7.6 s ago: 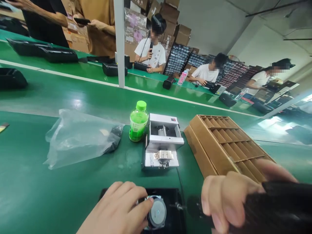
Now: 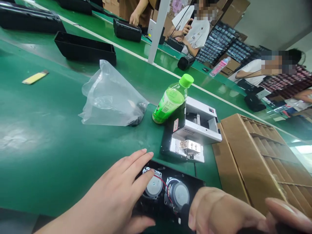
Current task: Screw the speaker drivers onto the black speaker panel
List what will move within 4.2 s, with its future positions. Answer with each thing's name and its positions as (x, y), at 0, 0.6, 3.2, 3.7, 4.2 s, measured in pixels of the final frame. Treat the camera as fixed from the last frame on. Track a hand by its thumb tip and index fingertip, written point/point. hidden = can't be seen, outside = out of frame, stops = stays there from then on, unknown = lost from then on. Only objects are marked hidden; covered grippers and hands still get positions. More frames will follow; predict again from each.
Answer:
black electric screwdriver: (244, 227) (236, 225) outside (260, 168) (247, 166)
right hand: (262, 208)/outside (237, 202)/outside outside (255, 148)/(237, 145) (244, 144)/(229, 146)

